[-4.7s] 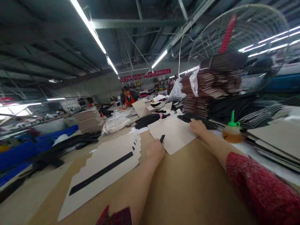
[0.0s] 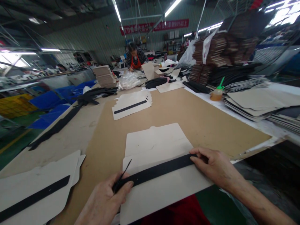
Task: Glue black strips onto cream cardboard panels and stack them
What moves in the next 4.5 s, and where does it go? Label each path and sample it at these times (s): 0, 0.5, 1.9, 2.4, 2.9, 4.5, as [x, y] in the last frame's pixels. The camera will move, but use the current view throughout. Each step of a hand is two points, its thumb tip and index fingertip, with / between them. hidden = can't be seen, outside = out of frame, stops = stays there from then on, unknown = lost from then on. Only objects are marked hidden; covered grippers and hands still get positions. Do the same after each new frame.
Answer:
cream cardboard panel: [162, 175] [162, 175] [162, 175] [162, 175] [162, 175] [140, 133]
black strip: [159, 170] [159, 167] [163, 170] [163, 169] [164, 169] [140, 130]
black strip: [121, 178] [123, 174] [129, 186] [129, 173] [129, 171] [123, 154]
left hand: [133, 180]/[130, 180] [135, 176]/[131, 175] [127, 191]/[135, 188] [130, 180]/[130, 182] [130, 179]/[130, 177] [101, 163]/[117, 147]

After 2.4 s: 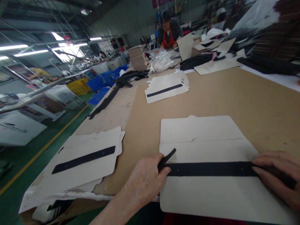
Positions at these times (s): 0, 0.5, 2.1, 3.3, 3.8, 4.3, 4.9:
cream cardboard panel: [210, 175] [210, 175] [194, 120] [166, 93] stops
cream cardboard panel: [199, 129] [199, 129] hidden [201, 137] [211, 167] [201, 162] [201, 162]
black strip: [210, 169] [211, 168] [192, 117] [165, 91] stops
black strip: [166, 159] [166, 157] [166, 140] [170, 132] [179, 147] [236, 186] [158, 182]
left hand: [168, 167]/[167, 168] [167, 166]/[166, 163] [144, 144]/[159, 131] [156, 141]/[164, 135] [188, 182]/[180, 159] outside/[263, 220] [176, 187]/[171, 194]

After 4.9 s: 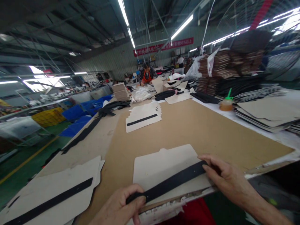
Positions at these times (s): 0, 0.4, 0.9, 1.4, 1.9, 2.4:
black strip: [171, 182] [164, 174] [165, 169] [165, 170] [172, 171] [169, 170]
black strip: [133, 198] [128, 186] [131, 180] [132, 179] [140, 207] [134, 178]
left hand: [147, 198]/[145, 208] [141, 183]/[137, 192] [144, 175]/[140, 179] [144, 175]/[140, 178] [142, 197]/[148, 200] [139, 177]/[140, 178]
right hand: [205, 166]/[198, 161] [195, 160]/[191, 163] [196, 158]/[191, 159] [196, 158]/[192, 159] [195, 160]/[193, 161] [195, 162]/[195, 161]

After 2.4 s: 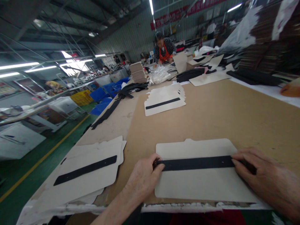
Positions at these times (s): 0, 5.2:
cream cardboard panel: [209, 78] [220, 103]
black strip: [197, 163] [162, 109]
black strip: [156, 164] [154, 131]
left hand: [162, 164]/[162, 165] [179, 131]/[180, 126]
right hand: [235, 161]/[233, 159] [234, 117]/[227, 121]

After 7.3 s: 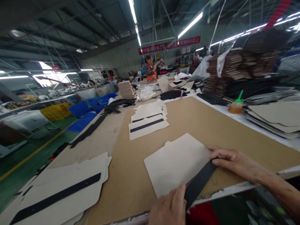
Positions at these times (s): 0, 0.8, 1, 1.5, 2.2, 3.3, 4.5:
black strip: [199, 182] [184, 193] [171, 176] [169, 169] [168, 169] [178, 170] [171, 167]
left hand: [178, 203]/[183, 186] [152, 196]/[153, 183] [151, 187]/[148, 176] [150, 180]/[144, 173] [150, 175]/[142, 169] unknown
right hand: [212, 161]/[210, 164] [213, 174]/[208, 172] [201, 158]/[199, 158] [195, 153]/[195, 153] [194, 154]/[194, 153] [194, 155]/[195, 155] [195, 155]/[195, 156]

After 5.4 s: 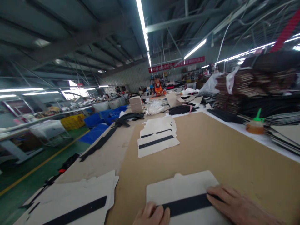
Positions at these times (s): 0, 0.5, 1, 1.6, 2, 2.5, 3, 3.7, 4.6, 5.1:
cream cardboard panel: [187, 203] [166, 162] [153, 138] [156, 145] [157, 146] [156, 145] [156, 146] [166, 154] stops
black strip: [187, 205] [166, 162] [154, 137] [157, 145] [158, 147] [157, 146] [157, 147] [167, 156] [166, 159] [165, 158]

